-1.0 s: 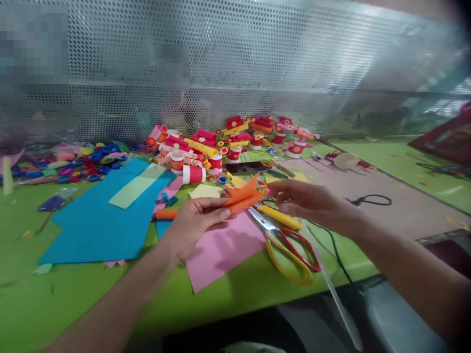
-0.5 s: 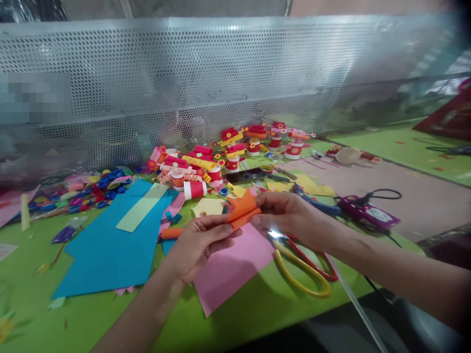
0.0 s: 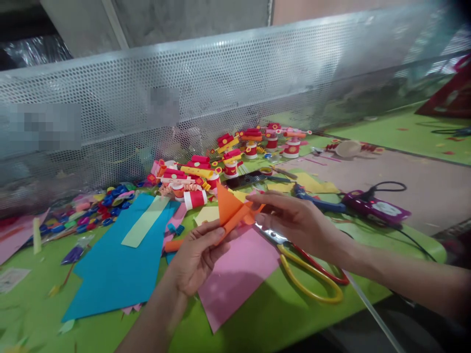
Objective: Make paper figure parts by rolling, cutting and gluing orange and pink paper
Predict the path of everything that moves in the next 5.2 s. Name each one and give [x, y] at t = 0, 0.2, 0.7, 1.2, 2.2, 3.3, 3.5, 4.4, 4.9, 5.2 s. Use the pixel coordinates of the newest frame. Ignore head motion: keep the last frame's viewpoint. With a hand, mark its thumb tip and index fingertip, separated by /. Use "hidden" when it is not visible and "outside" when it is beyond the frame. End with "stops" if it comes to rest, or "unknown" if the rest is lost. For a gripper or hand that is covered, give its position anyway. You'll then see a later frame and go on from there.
long orange paper tube: [235, 219] [235, 219] [233, 219] [238, 226] [235, 220] [242, 227] [242, 229] [233, 231] [226, 231] [223, 225]
left hand: [224, 232]/[221, 221] [223, 231]/[222, 220] [225, 230]/[223, 220] [232, 233]/[229, 223] [227, 231]/[223, 222] [232, 237]/[235, 227] [231, 237]/[234, 226] [242, 241]/[236, 229] [233, 232]/[230, 224] [230, 229]/[226, 218]
right hand: [255, 217]/[243, 200] [257, 214]/[245, 204] [253, 215]/[243, 208] [248, 213]/[253, 214] [258, 213]/[242, 208] [251, 231]/[249, 222] [252, 231]/[251, 223] [244, 240]/[244, 231] [233, 238]/[232, 229] [233, 232]/[226, 221]

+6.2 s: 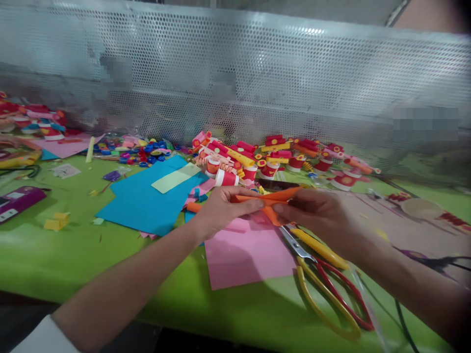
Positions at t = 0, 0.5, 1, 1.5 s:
left hand: [269, 202]/[264, 198] [265, 199]/[261, 190] [265, 209]/[260, 188] [264, 198]/[259, 195]
right hand: [273, 210]/[266, 199] [278, 201]/[273, 201] [279, 198]/[277, 199] [279, 197]/[274, 196]

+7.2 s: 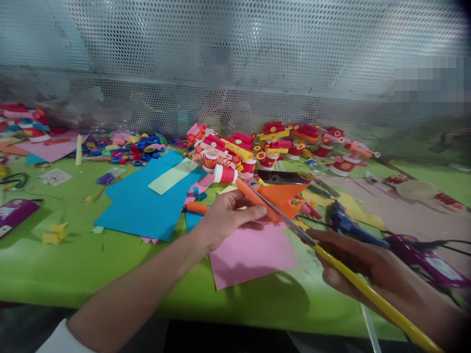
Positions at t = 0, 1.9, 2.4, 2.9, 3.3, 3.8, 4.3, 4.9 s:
long orange paper tube: [258, 200] [251, 196] [251, 199] [266, 218] [266, 222] [270, 217] [275, 220] [268, 208]
scissors with yellow and red handles: [331, 258] hidden [307, 252] [301, 256] stops
left hand: [276, 207]/[268, 202] [263, 202]/[258, 198] [267, 206]/[260, 200] [280, 233]/[280, 216] [275, 241]/[278, 205] [282, 225]/[269, 217] [269, 212]/[275, 224] [268, 214]/[260, 202]

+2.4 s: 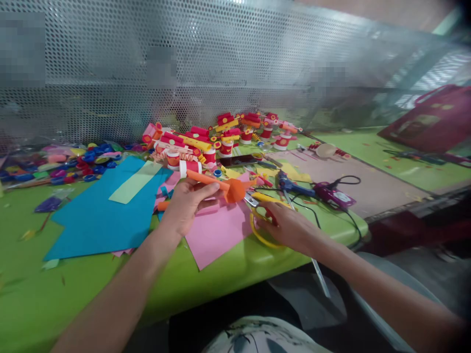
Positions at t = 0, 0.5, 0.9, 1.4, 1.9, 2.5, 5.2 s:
long orange paper tube: [210, 181] [225, 194] [227, 198] [229, 193] [232, 194] [227, 187] hidden
left hand: [223, 184]/[219, 181] [236, 202]/[236, 190] [236, 210]/[234, 182] [238, 196]/[230, 194] [227, 189]/[235, 198] [227, 191]/[221, 184] [164, 211]/[173, 198]
right hand: [259, 218]/[258, 209] [253, 202]/[251, 204] [226, 193]/[231, 200] [223, 185]/[232, 192] [231, 180]/[232, 184] [234, 179]/[232, 180] unknown

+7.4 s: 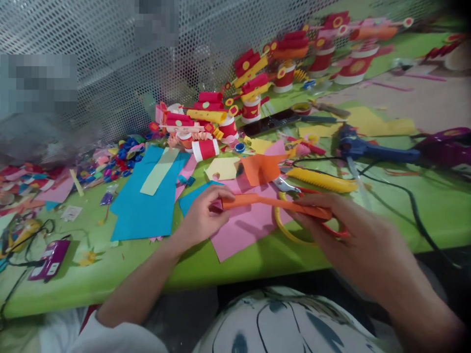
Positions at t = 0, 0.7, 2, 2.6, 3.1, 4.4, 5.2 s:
long orange paper tube: [296, 207] [290, 204] [260, 197] stops
short orange paper tube: [240, 201] [247, 204] [218, 187] [231, 198] [240, 216] [244, 213] [247, 217]
left hand: [233, 212]/[235, 201] [238, 208]/[234, 197] [212, 189]/[204, 174] [234, 211]/[227, 184] [238, 216]/[236, 211] [242, 221]/[237, 204] [243, 225]/[243, 213]
right hand: [302, 215]/[297, 205] [287, 204]/[287, 189] [300, 212]/[282, 180] [238, 205]/[234, 201] [251, 224]/[247, 223] [301, 176]/[292, 176] [265, 222]/[257, 212]

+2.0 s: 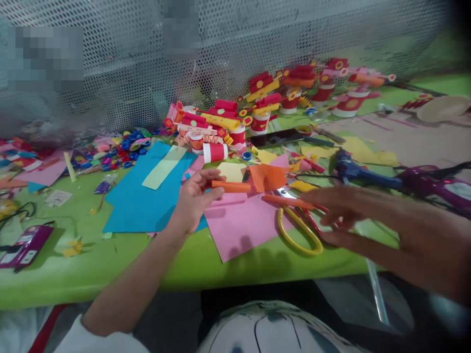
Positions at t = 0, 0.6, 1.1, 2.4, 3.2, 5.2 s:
short orange paper tube: [231, 186] [245, 198] [252, 216] [253, 215] [255, 219] [248, 211]
orange paper offcut: [267, 177] [267, 177] [267, 177] [267, 177] [267, 177] [262, 165]
left hand: [226, 188]/[218, 173] [248, 210]/[243, 184] [252, 216]/[248, 211] [252, 222]/[246, 206] [253, 226]/[251, 215] [247, 213]/[244, 205]
right hand: [314, 217]/[296, 187] [254, 205]/[246, 202] [265, 224]/[256, 224] [310, 186]/[299, 186] [272, 225]/[263, 216] [277, 172]/[273, 172]

